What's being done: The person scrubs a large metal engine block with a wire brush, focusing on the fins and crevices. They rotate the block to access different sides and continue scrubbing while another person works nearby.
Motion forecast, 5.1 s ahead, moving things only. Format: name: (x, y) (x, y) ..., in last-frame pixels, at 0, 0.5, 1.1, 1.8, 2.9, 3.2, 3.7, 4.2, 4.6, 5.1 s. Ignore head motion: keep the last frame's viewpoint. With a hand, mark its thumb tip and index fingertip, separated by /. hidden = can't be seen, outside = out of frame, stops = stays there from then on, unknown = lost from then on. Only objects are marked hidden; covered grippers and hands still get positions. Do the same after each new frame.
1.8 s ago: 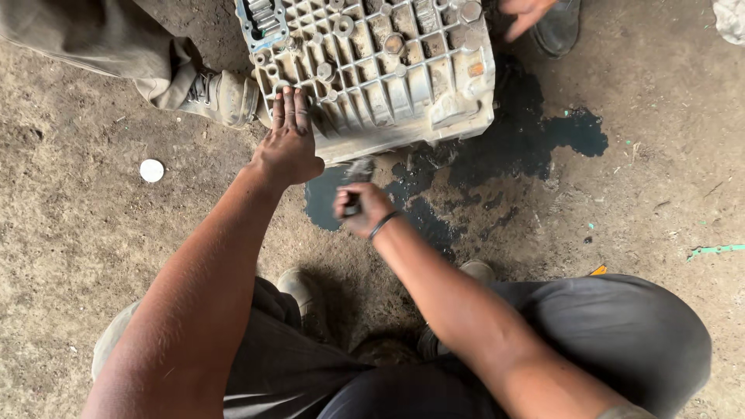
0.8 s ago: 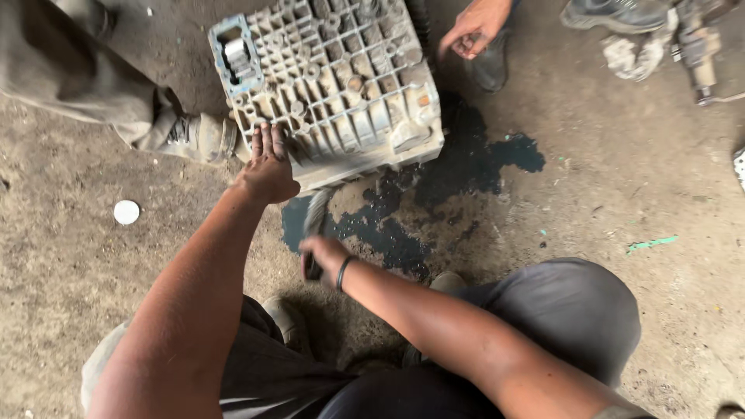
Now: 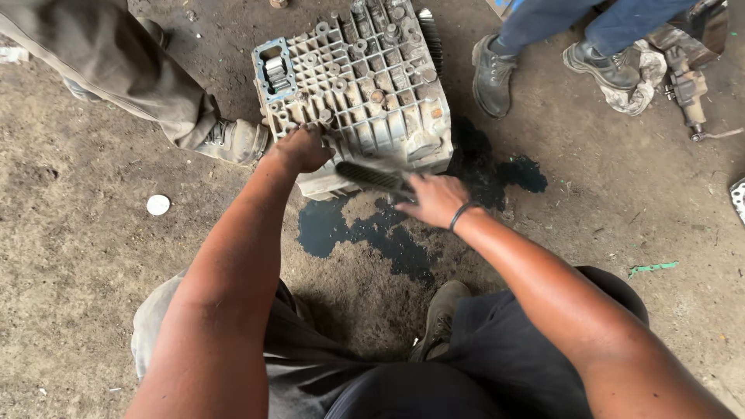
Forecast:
gray-handled wire brush: (382, 180) (418, 176) (403, 171) (426, 173) (378, 179) (387, 181) (439, 174) (422, 169) (399, 184) (442, 166)
left hand: (332, 150)/(317, 133) (344, 159)/(320, 130) (342, 147)/(337, 138) (351, 139)/(347, 137) (362, 149)/(358, 135) (367, 150)/(352, 137) (359, 146)/(352, 134) (365, 155)/(355, 136) (366, 162)/(352, 137) (362, 173)/(334, 129)
right hand: (403, 203)/(418, 186) (433, 176)/(452, 164) (413, 177)/(441, 167) (437, 174)/(467, 168) (404, 181)/(425, 183) (401, 186)/(430, 186) (446, 174)/(476, 169) (442, 175)/(469, 173) (425, 181)/(450, 174) (461, 162)/(488, 152)

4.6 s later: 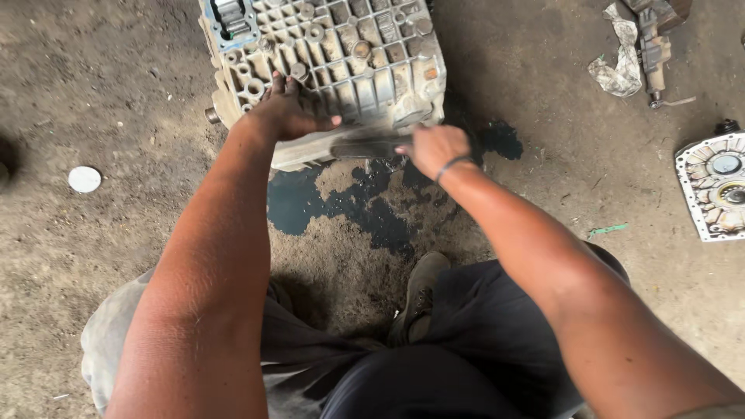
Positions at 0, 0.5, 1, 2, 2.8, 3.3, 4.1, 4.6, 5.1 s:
gray-handled wire brush: (380, 148) (427, 127) (421, 135) (445, 134) (441, 144) (450, 115) (463, 100) (451, 108) (415, 100)
left hand: (342, 124)/(323, 93) (339, 138)/(301, 83) (336, 138)/(291, 74) (336, 143)/(290, 76) (328, 148)/(298, 79) (324, 146)/(283, 78) (318, 150)/(279, 79) (315, 146)/(273, 74) (309, 149)/(272, 74)
right hand: (408, 145)/(435, 136) (448, 123)/(477, 111) (449, 125)/(476, 119) (465, 129)/(500, 135) (467, 134)/(497, 136) (475, 112)/(500, 104) (497, 98)/(516, 103) (470, 108)/(488, 122) (447, 109)/(461, 121)

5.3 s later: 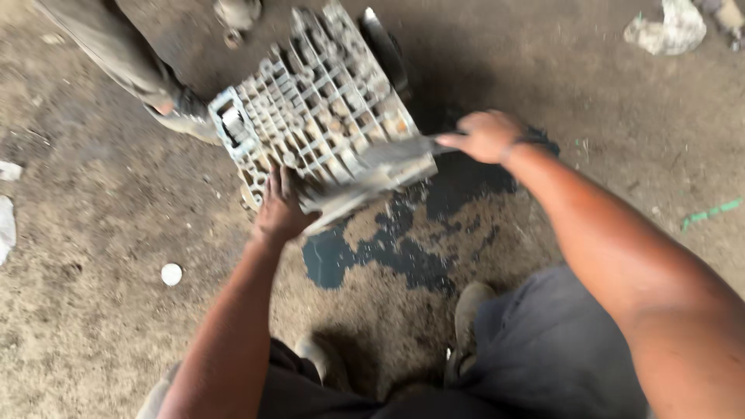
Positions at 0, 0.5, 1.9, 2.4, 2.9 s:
gray-handled wire brush: (410, 149) (425, 145) (430, 138) (415, 140) (423, 142)
right hand: (443, 140)/(470, 141) (451, 137)/(483, 141) (460, 135)/(496, 136) (440, 137)/(477, 135) (454, 138)/(479, 137)

